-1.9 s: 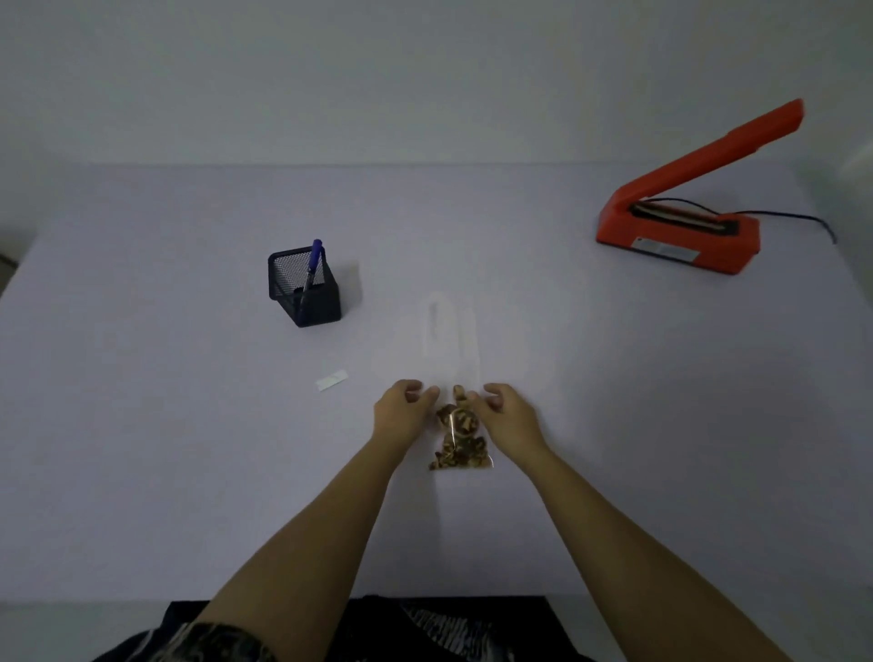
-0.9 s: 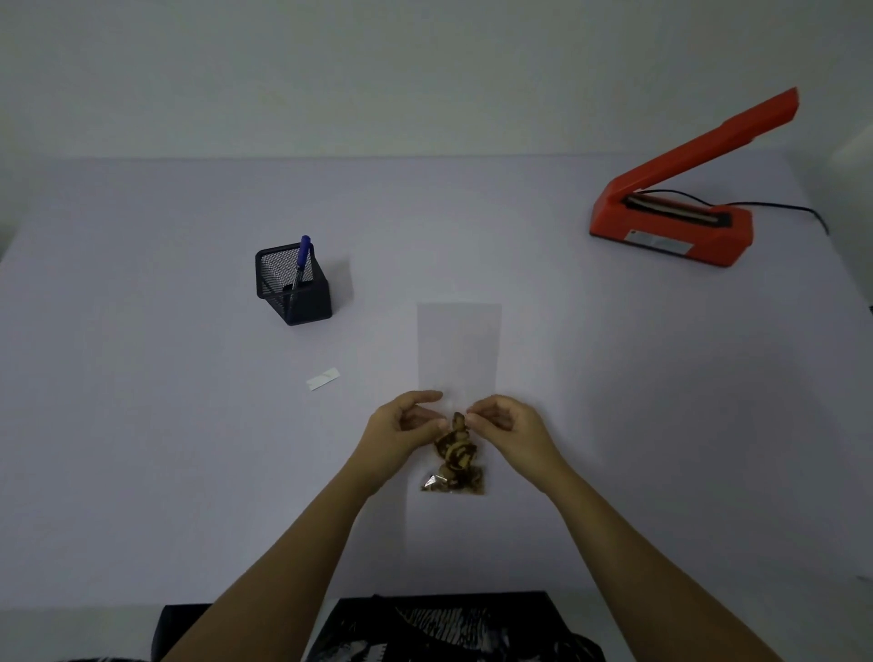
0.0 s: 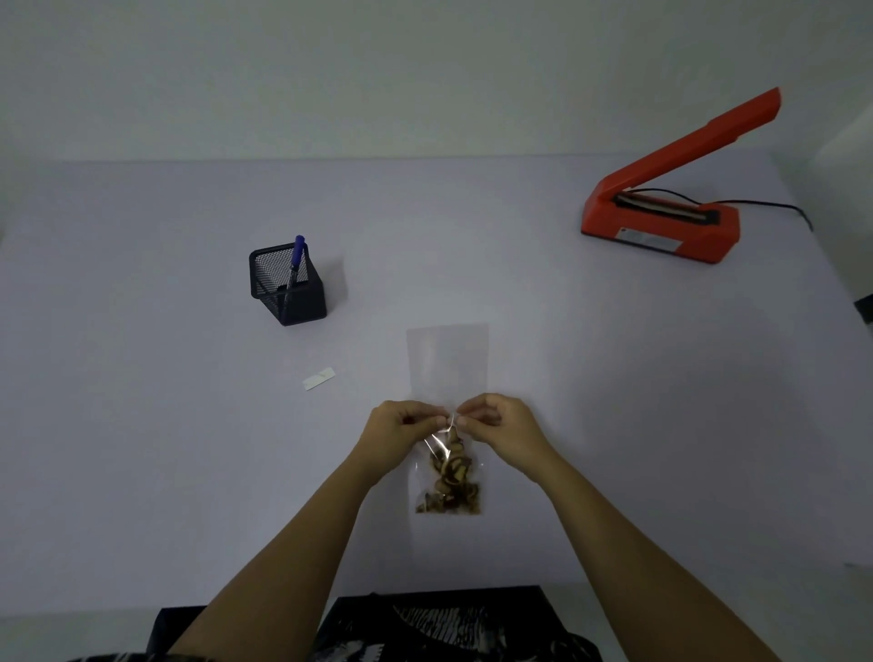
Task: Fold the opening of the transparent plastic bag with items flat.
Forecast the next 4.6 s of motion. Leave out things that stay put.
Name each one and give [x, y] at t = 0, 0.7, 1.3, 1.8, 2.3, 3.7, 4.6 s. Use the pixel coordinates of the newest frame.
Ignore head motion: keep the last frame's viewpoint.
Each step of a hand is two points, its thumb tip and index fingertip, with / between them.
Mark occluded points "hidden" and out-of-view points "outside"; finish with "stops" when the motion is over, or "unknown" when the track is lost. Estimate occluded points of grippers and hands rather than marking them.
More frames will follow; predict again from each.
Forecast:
left hand: [442, 420]/[449, 415] [440, 425]/[430, 389] [436, 428]/[437, 426] [438, 424]/[439, 414] [444, 419]/[439, 421] [441, 419]/[433, 347] [441, 418]/[442, 395]
right hand: [456, 423]/[458, 414] [459, 427]/[478, 391] [459, 428]/[454, 427] [456, 420]/[458, 422] [461, 422]/[462, 417] [458, 416]/[462, 354] [458, 417]/[457, 396]

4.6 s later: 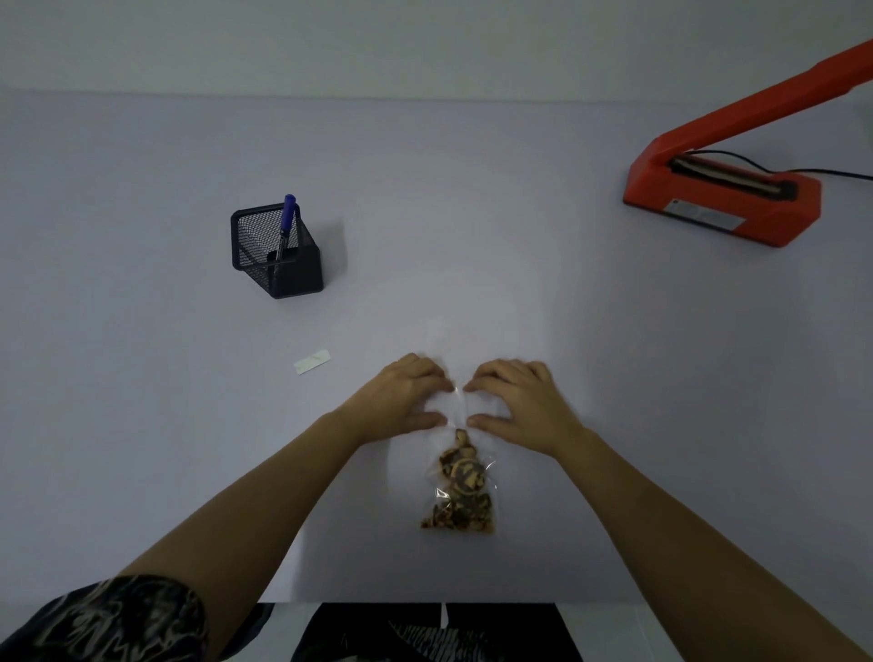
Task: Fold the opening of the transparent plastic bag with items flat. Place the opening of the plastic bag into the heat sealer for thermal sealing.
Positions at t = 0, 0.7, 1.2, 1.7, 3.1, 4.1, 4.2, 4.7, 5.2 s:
transparent plastic bag with dried brown pieces: [460, 437] [461, 436] [463, 435] [463, 435] [463, 435] [463, 435] [463, 435] [494, 427] [624, 404]
red heat sealer: [722, 194] [722, 194] [722, 194] [722, 194] [686, 301] [679, 306] stops
left hand: [448, 416]/[450, 387] [452, 406]/[446, 330] [485, 316]/[491, 265] [642, 218]/[624, 176] [594, 330]/[603, 259] [426, 354]/[395, 344] [434, 362]/[403, 354] [512, 379]/[490, 364] [626, 356]/[624, 366]
right hand: [468, 417]/[467, 390] [465, 417]/[485, 324] [540, 328]/[583, 281] [760, 247]/[824, 239] [724, 374]/[788, 332] [500, 371]/[520, 359] [482, 370]/[504, 360] [547, 384]/[548, 385] [681, 369]/[682, 368]

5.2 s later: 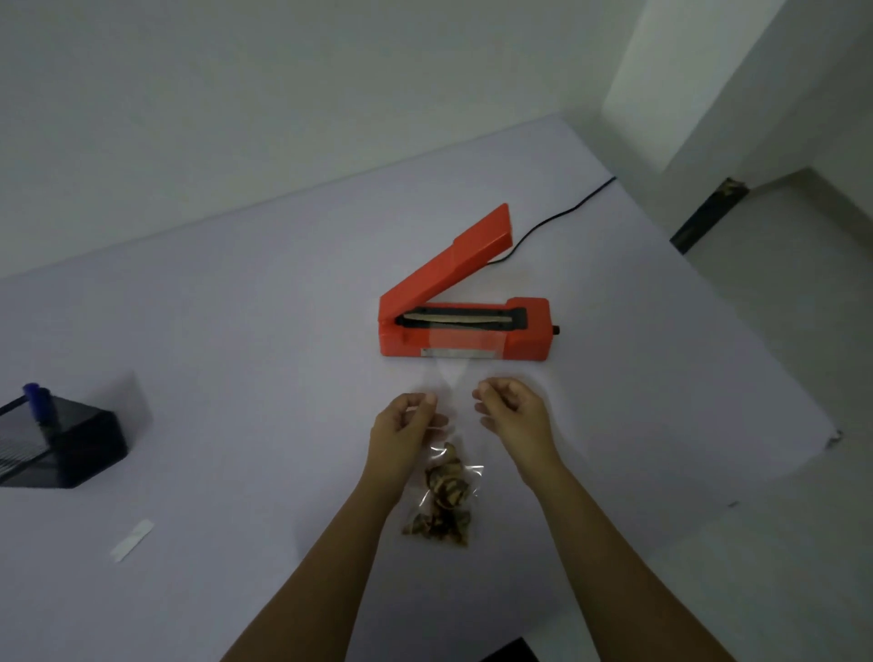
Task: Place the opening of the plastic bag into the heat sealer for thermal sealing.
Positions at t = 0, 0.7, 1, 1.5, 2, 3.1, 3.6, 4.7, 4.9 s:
transparent plastic bag with dried brown pieces: [450, 440] [462, 415] stops
left hand: [429, 398]/[437, 404] [437, 370]/[452, 386] stops
right hand: [480, 387]/[479, 388] [489, 359]/[487, 359] [519, 332]/[521, 347] [472, 172]/[487, 138] [529, 225]/[530, 204] [540, 282]/[533, 267] [542, 283]/[534, 264] [530, 221]/[529, 189] [492, 184]/[488, 146]

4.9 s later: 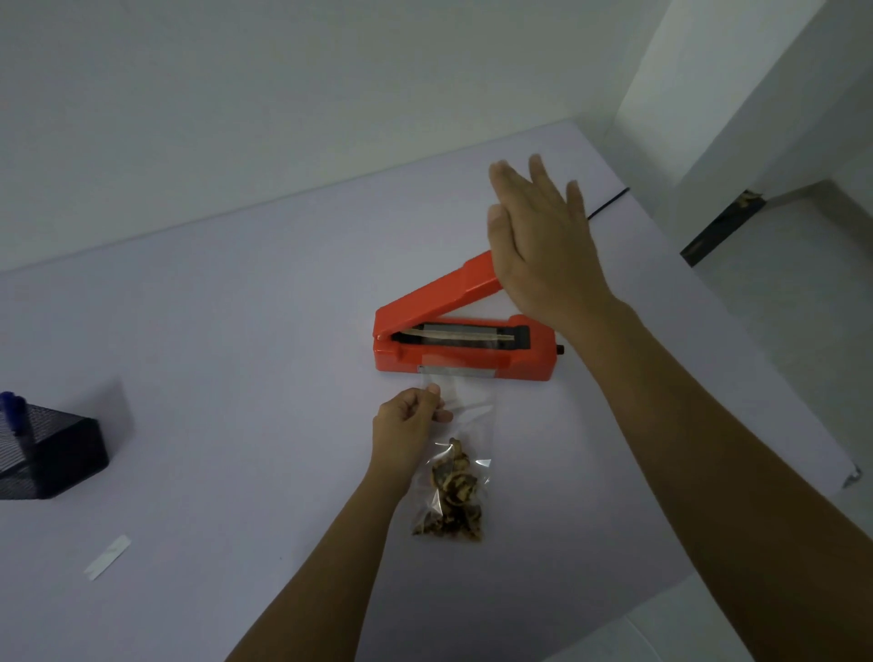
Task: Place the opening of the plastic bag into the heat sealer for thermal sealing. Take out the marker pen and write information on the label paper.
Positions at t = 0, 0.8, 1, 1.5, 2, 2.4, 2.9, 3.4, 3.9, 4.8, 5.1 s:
transparent plastic bag with dried brown pieces: [456, 437] [455, 433] [457, 434] [458, 436] [462, 434] [457, 450] [348, 516] [278, 546] [288, 539] stops
left hand: [432, 385]/[446, 409] [433, 383]/[443, 395] [433, 374]/[440, 386] [435, 363]/[440, 374] [442, 363]/[444, 365] [431, 384]/[436, 382] [307, 448]/[318, 448] [221, 481]/[236, 484] [232, 485]/[234, 470] [156, 508]/[155, 490] outside
right hand: [498, 200]/[495, 158] [547, 354]/[556, 291] [528, 369]/[538, 301] [519, 366]/[535, 303] [518, 365]/[534, 301] [532, 361]/[557, 315] [382, 463]/[373, 454] [298, 484]/[294, 481] [310, 472]/[312, 467] [259, 450]/[264, 445] [92, 416]/[97, 407]

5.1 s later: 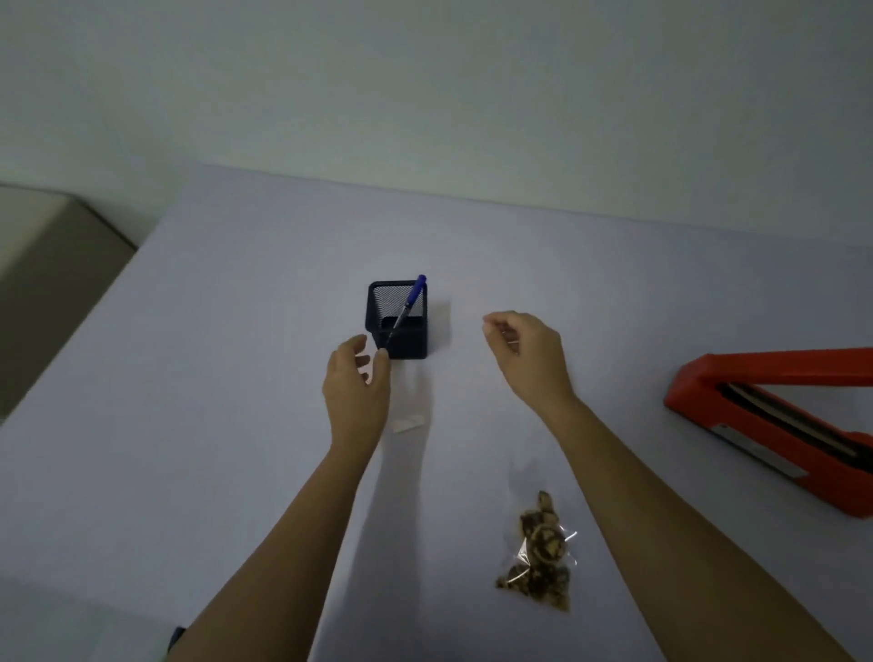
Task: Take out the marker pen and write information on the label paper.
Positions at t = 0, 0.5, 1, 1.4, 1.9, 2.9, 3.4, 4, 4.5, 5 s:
blue marker pen: [406, 307] [411, 305] [425, 260] [472, 297] [504, 326] [459, 336] [458, 316] [539, 305] [500, 363] [510, 387]
small blue pen cap: hidden hidden [390, 300] [425, 322] [463, 350] hidden hidden hidden [338, 408] [341, 402]
left hand: [382, 351]/[363, 335] [402, 330]/[366, 299] [405, 329]/[364, 297] [419, 329]/[420, 313] [463, 356]/[458, 355] [416, 365]/[423, 367] [420, 350]/[423, 353] [400, 373]/[396, 405] [343, 405]/[345, 405] [341, 397]/[319, 381]
right hand: [490, 325]/[485, 319] [413, 285]/[425, 274] [451, 219]/[447, 220] [526, 262]/[516, 257] [499, 308]/[474, 337] [452, 333]/[433, 351] [447, 314]/[432, 335] [514, 294]/[501, 307] [483, 345]/[463, 356] [471, 369]/[470, 367]

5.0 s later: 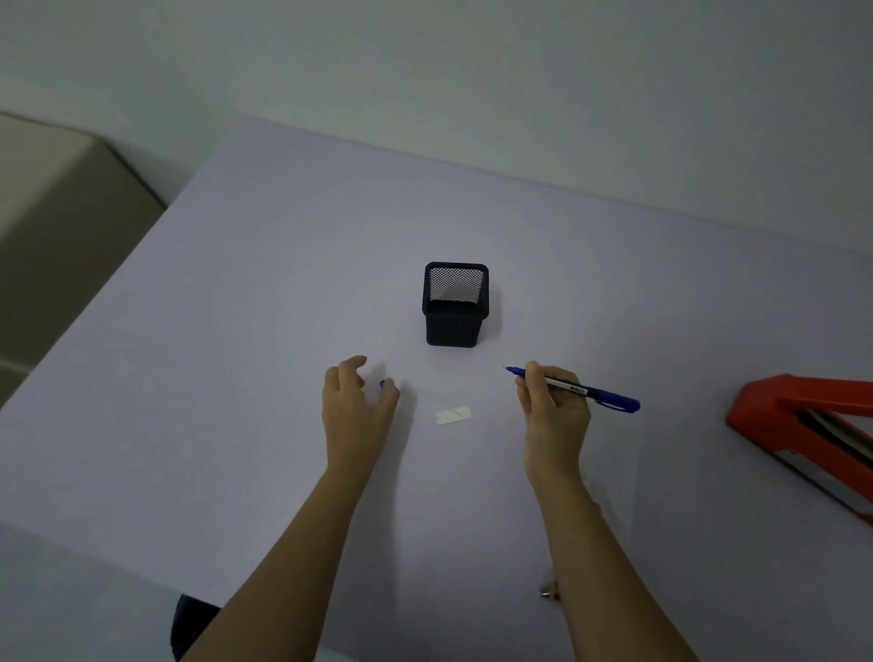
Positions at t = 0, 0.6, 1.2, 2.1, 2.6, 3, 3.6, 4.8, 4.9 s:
blue marker pen: [573, 389] [531, 406] [536, 409] [537, 410] [536, 411] [537, 411] [524, 414] [516, 429] [516, 429]
left hand: [387, 381]/[365, 361] [468, 427]/[457, 407] [475, 436]/[467, 420] [461, 448]/[455, 429] [453, 433]/[446, 428] [449, 428]/[449, 417] [454, 420]/[461, 406] stops
right hand: [533, 366]/[531, 363] [497, 372]/[502, 375] [502, 375]/[504, 380] [503, 373]/[507, 381] [502, 373]/[506, 381] [502, 375]/[505, 381] [488, 377]/[496, 380] [479, 390]/[482, 390] [479, 389]/[482, 390]

